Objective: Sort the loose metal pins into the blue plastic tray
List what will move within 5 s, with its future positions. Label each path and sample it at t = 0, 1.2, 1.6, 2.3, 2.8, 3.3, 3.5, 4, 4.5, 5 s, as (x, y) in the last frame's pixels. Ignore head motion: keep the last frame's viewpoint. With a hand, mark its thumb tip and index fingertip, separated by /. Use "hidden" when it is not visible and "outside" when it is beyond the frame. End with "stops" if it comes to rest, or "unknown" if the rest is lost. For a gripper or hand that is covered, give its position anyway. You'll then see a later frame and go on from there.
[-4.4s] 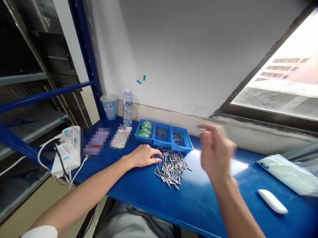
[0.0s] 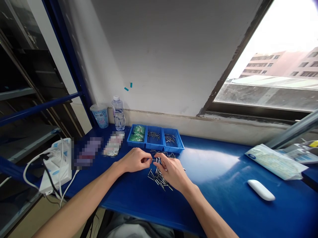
metal pin: (154, 159) (151, 155) (151, 155) (150, 154) (151, 155) (152, 156) (151, 155) hidden hidden hidden
right hand: (156, 160)/(154, 158) (152, 155)/(152, 154) (154, 154)/(151, 155) (154, 155)/(152, 155) stops

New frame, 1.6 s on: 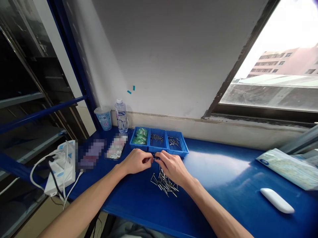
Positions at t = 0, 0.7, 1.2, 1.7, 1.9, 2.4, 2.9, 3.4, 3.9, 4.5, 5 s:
metal pin: (155, 159) (153, 157) (154, 158) (155, 159) (154, 158) hidden hidden hidden hidden (178, 136) (159, 155)
left hand: (150, 160)/(151, 165) (151, 160)/(151, 164) (150, 160)/(148, 166) (151, 162)/(149, 166) (151, 161)/(151, 165) (151, 163)/(148, 168) (151, 161)/(149, 167) (153, 162)/(150, 167) (152, 162)/(149, 167) (156, 174)/(155, 168) (156, 174)/(155, 172)
right hand: (157, 158)/(155, 158) (157, 159)/(155, 159) (157, 160)/(156, 162) (155, 160)/(156, 161) (156, 159)/(157, 163) (158, 160)/(157, 165) (156, 160)/(156, 162) (157, 161)/(157, 163) (156, 162)/(158, 166) (179, 141)/(174, 139) (163, 155)/(159, 157)

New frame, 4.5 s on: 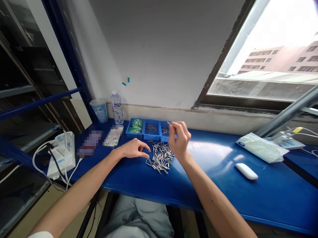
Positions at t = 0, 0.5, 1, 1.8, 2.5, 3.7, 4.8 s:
metal pin: (169, 122) (153, 142) (151, 141) (151, 144) stops
left hand: (150, 157)/(150, 153) (150, 158)/(150, 156) (148, 151)/(146, 152) (150, 145)/(150, 147) (149, 145)/(150, 146) stops
right hand: (169, 126)/(165, 126) (156, 141)/(153, 143) (156, 142)/(153, 144) (152, 145)/(152, 149) (150, 145)/(149, 144) (151, 144)/(150, 143) (152, 144)/(152, 145)

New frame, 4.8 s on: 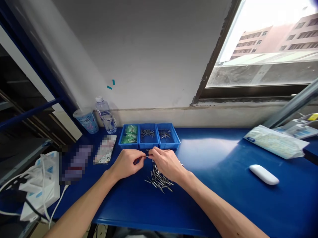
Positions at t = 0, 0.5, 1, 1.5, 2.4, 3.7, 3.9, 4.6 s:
left hand: (143, 156)/(146, 158) (143, 155)/(144, 158) (143, 156)/(144, 160) (143, 157)/(144, 161) (143, 157)/(143, 162) (143, 159)/(144, 163) stops

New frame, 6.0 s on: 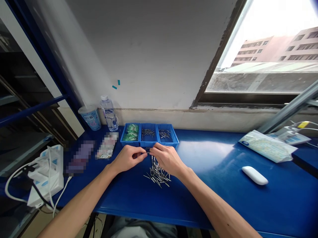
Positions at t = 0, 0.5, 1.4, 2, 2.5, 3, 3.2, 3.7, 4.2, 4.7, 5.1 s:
metal pin: (149, 153) (157, 136) hidden hidden hidden hidden hidden hidden hidden hidden hidden
metal pin: (147, 177) (149, 178) (147, 171) (147, 163) (147, 156) (146, 158) (146, 155) stops
left hand: (147, 156)/(147, 157) (148, 181)/(146, 177) (146, 171)/(144, 173) (145, 162)/(142, 165) (144, 155)/(145, 161) (143, 158)/(140, 164) (143, 158)/(140, 163) stops
right hand: (153, 150)/(152, 155) (161, 141)/(159, 141) (149, 157)/(151, 164) (147, 161)/(151, 165) (149, 156)/(150, 160) (148, 156)/(150, 161) (148, 158)/(147, 157) stops

